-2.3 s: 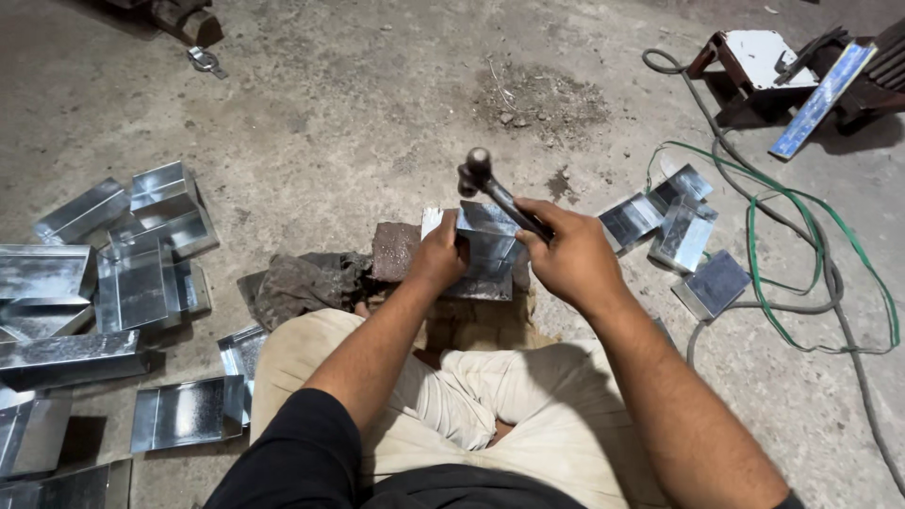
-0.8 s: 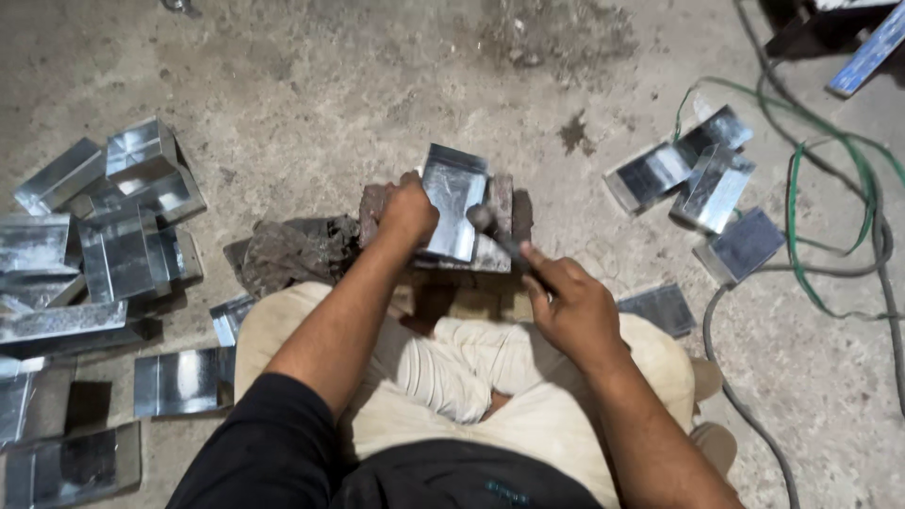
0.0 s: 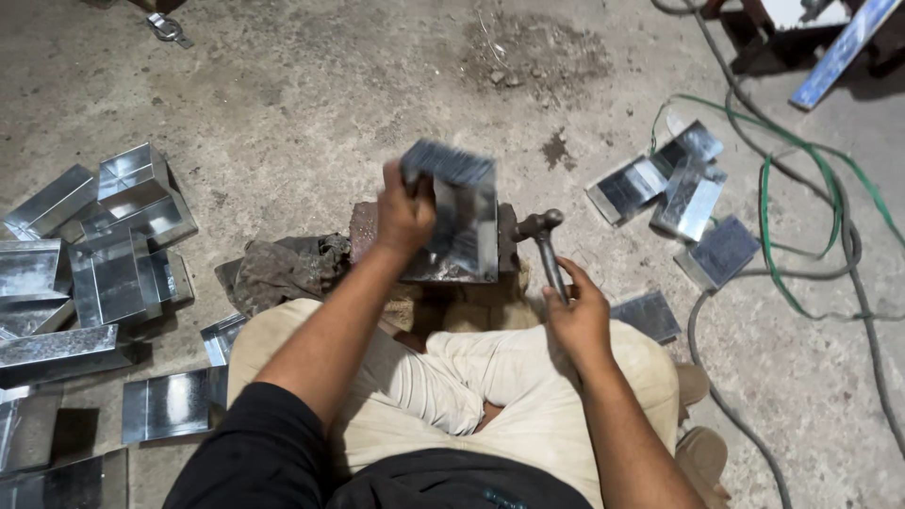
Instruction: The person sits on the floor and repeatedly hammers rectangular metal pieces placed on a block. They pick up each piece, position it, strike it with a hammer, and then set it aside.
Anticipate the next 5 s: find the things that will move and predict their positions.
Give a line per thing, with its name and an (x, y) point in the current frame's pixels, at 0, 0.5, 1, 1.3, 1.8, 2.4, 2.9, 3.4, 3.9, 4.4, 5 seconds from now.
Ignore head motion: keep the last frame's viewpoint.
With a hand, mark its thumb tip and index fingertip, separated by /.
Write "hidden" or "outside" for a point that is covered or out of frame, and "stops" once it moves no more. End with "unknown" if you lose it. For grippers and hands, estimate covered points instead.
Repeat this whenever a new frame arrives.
ball-peen hammer: (546, 252) (549, 183) (508, 199) (574, 205) (524, 229) (531, 224) (545, 243) (514, 254) (596, 229) (502, 222) (510, 279)
rectangular sheet-metal tray: (455, 209) (468, 228) (467, 225) (436, 212) (428, 216) (433, 212) (432, 228) (428, 229) (405, 241) (400, 241) (421, 234)
left hand: (426, 178)/(414, 162) (435, 217)/(443, 186) (436, 217)/(442, 183) (446, 212)/(461, 195) (447, 214)/(455, 205) (443, 210)/(457, 198) (462, 247)/(437, 181) (429, 271)/(433, 191) (415, 230)/(390, 204) (415, 231)/(389, 200) (423, 263)/(396, 171)
right hand: (545, 291)/(557, 258) (543, 242)/(554, 212) (518, 246)/(524, 209) (564, 249)/(588, 204) (532, 247)/(538, 222) (534, 246)/(545, 224) (541, 269)/(556, 241) (513, 277)/(520, 254) (572, 250)/(584, 241) (508, 249)/(513, 225) (500, 279)/(508, 262)

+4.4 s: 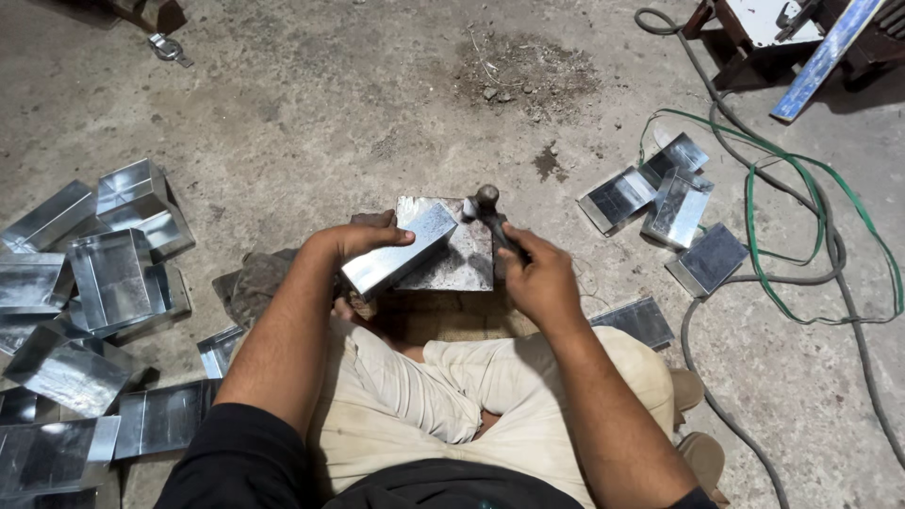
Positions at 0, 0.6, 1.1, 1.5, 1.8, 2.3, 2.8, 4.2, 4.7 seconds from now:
ball-peen hammer: (498, 226) (509, 283) (533, 239) (514, 239) (522, 246) (540, 249) (599, 200) (501, 261) (526, 254)
rectangular sheet-metal tray: (400, 250) (421, 241) (436, 213) (440, 213) (446, 214) (431, 228) (401, 249) (413, 241) (373, 238)
left hand: (414, 239)/(389, 211) (423, 270)/(394, 182) (448, 264)/(410, 189) (448, 265)/(414, 192) (449, 264)/(416, 192) (433, 255)/(417, 193) (409, 235)/(397, 225) (433, 249)/(415, 208) (421, 256)/(373, 195)
right hand: (505, 253)/(508, 229) (499, 284)/(507, 267) (534, 274)/(541, 249) (535, 269)/(539, 241) (520, 279)/(525, 254) (538, 279)/(548, 248) (569, 226)/(580, 223) (503, 287)/(510, 263) (527, 277)/(537, 254)

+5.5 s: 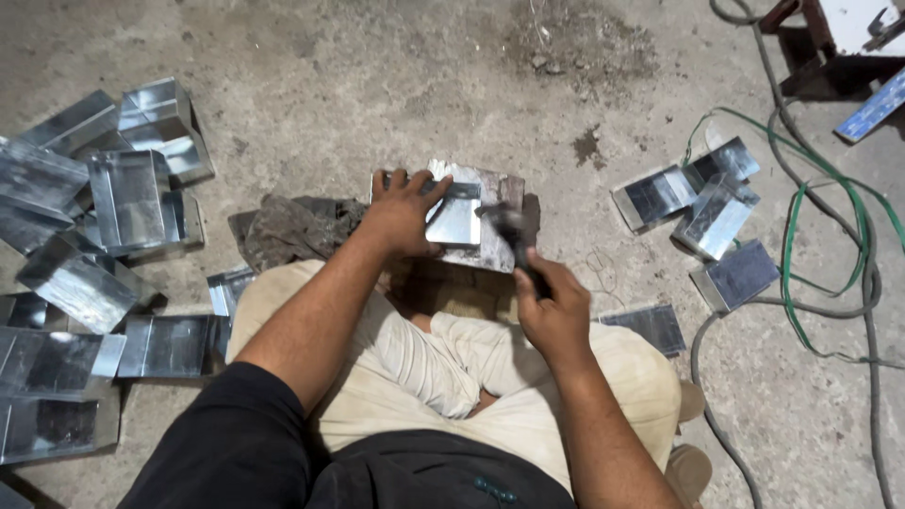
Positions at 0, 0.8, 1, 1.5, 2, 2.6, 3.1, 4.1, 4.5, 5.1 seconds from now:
ball-peen hammer: (520, 252) (518, 262) (510, 259) (500, 266) (530, 243) (536, 260) (550, 269) (526, 236) (574, 224) (549, 227)
rectangular sheet-metal tray: (430, 213) (431, 222) (453, 252) (673, 278) stops
rectangular sheet-metal tray: (171, 346) (171, 346) (172, 346) (172, 343) (173, 341) (254, 229) (447, 202) (444, 196) (427, 226) (429, 220)
left hand: (435, 256)/(449, 178) (425, 263)/(436, 189) (448, 295)/(487, 219) (598, 232)/(666, 175) (238, 299)/(205, 272) (264, 251)/(261, 250) (390, 216)/(401, 206) (445, 243)/(449, 163) (442, 221)/(415, 168) (450, 205)/(419, 170)
right hand: (517, 273)/(527, 254) (515, 277)/(525, 262) (507, 272)/(509, 257) (492, 283)/(511, 256) (522, 262)/(543, 236) (530, 272)/(540, 261) (539, 283)/(548, 270) (528, 276)/(535, 249) (568, 271)/(585, 242) (549, 270)/(562, 244)

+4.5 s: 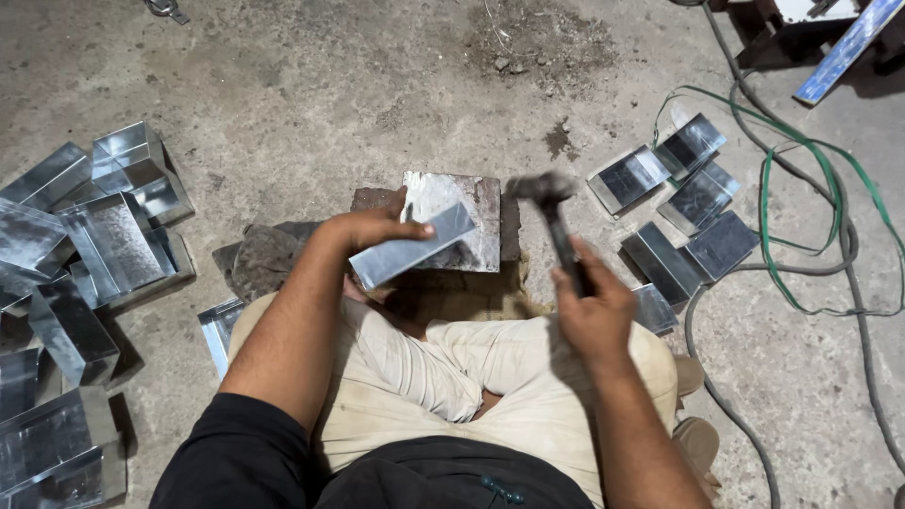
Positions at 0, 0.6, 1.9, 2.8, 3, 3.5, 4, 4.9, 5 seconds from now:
ball-peen hammer: (557, 229) (533, 235) (527, 240) (560, 245) (585, 147) (484, 152) (653, 136) (532, 239) (541, 237)
rectangular sheet-metal tray: (413, 246) (417, 242) (447, 199) (442, 199) (458, 212) (461, 213) (428, 200) (428, 223) (427, 227)
left hand: (428, 239)/(397, 189) (433, 223)/(401, 191) (457, 243)/(428, 161) (417, 200)/(412, 168) (437, 213)/(429, 174) (444, 213)/(440, 182) (437, 194)/(443, 188) (423, 183)/(422, 126) (408, 196)/(399, 134)
right hand: (556, 276)/(570, 245) (537, 277)/(547, 251) (530, 283)/(543, 250) (554, 287)/(574, 254) (582, 210)/(600, 165) (504, 210)/(507, 161) (613, 215)/(643, 187) (529, 271)/(540, 242) (535, 269)/(547, 240)

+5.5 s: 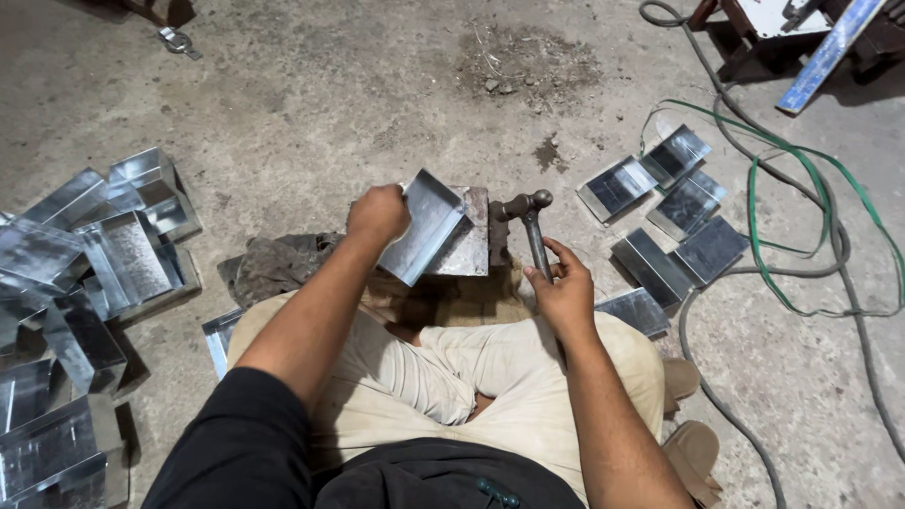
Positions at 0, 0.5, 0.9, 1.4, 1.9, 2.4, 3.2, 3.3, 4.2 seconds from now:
ball-peen hammer: (534, 240) (636, 119) (480, 168) (597, 178) (502, 221) (539, 204) (501, 236) (506, 228) (507, 244)
rectangular sheet-metal tray: (420, 226) (462, 221) (460, 218) (419, 217) (417, 215) (432, 228) (432, 229) (431, 232) (428, 215)
left hand: (399, 204)/(400, 193) (436, 229)/(430, 190) (431, 210)/(433, 182) (434, 208)/(440, 202) (429, 209)/(437, 203) (447, 263)/(435, 187) (434, 269)/(443, 193) (434, 269)/(444, 192) (434, 255)/(437, 180)
right hand: (528, 270)/(544, 238) (602, 194)/(639, 162) (498, 212)/(499, 169) (564, 211)/(584, 192) (510, 244)/(517, 212) (539, 240)/(550, 208) (513, 263)/(511, 236) (516, 251)/(517, 226) (513, 260)/(518, 236)

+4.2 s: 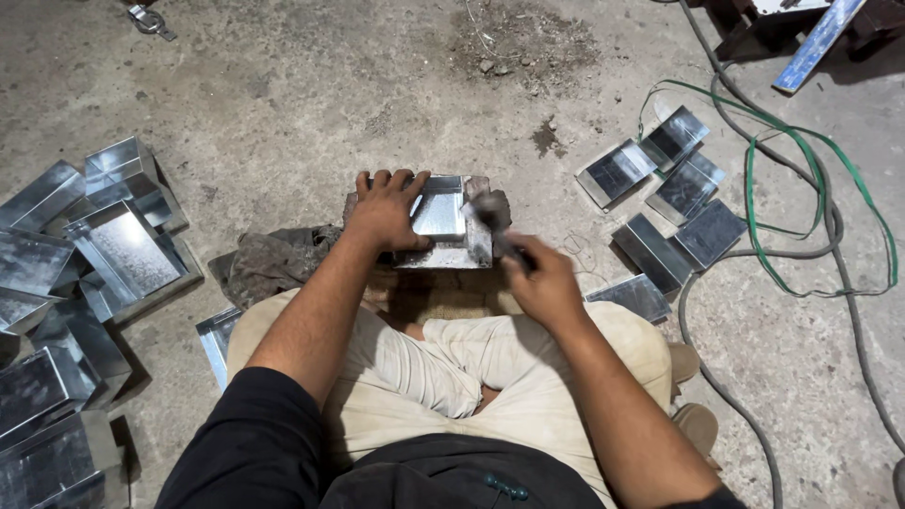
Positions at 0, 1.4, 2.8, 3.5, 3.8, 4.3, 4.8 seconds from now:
ball-peen hammer: (502, 238) (586, 200) (527, 220) (531, 206) (469, 210) (466, 208) (546, 209)
rectangular sheet-metal tray: (417, 208) (414, 217) (412, 217) (405, 221) (406, 223) (406, 226) (423, 238)
left hand: (425, 249)/(425, 171) (428, 239)/(405, 180) (420, 257)/(417, 183) (423, 235)/(404, 178) (423, 236)/(404, 177) (425, 243)/(404, 183) (408, 210)/(409, 205)
right hand: (508, 254)/(512, 229) (577, 249)/(595, 208) (525, 250)/(536, 229) (528, 244)/(540, 221) (481, 234)/(484, 215) (477, 230)/(481, 206) (538, 240)/(558, 207)

